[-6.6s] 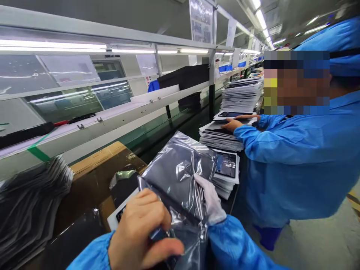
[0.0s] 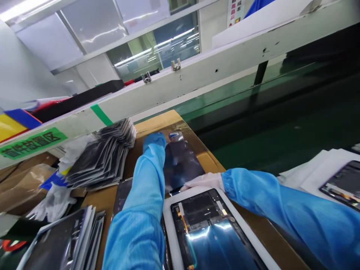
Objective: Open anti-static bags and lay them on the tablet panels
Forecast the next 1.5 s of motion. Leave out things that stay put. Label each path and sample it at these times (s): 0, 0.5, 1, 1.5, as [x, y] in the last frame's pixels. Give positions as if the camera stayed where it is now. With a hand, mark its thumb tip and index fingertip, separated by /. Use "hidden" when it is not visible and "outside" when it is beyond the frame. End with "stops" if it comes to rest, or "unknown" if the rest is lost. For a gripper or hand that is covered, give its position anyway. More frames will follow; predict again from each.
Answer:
left hand: [174, 132]/[171, 132] [164, 155]/[159, 152] [173, 167]/[160, 160] [176, 192]/[170, 169]

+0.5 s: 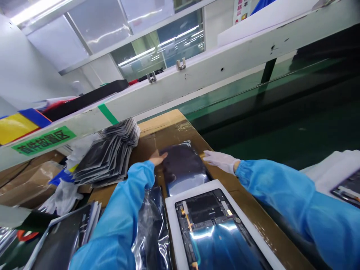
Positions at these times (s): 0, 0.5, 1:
left hand: [168, 154]/[162, 151] [176, 166]/[164, 158] [179, 190]/[173, 168]

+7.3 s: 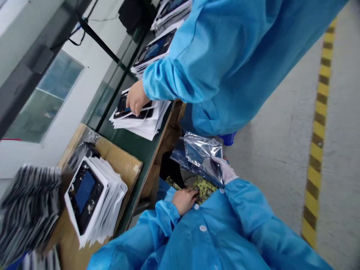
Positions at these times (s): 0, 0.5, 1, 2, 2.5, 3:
crinkled silver anti-static bag: [198, 156] [199, 154] [200, 155] [196, 168] [194, 165] [193, 162]
left hand: [196, 199]/[198, 193] [195, 193]/[196, 187] [198, 198]/[200, 192] [191, 207]/[193, 199] [190, 209]/[191, 202] [188, 204]/[190, 198]
right hand: [215, 156]/[214, 157] [216, 154]/[215, 155] [218, 155]/[216, 157] [212, 167]/[209, 168] unknown

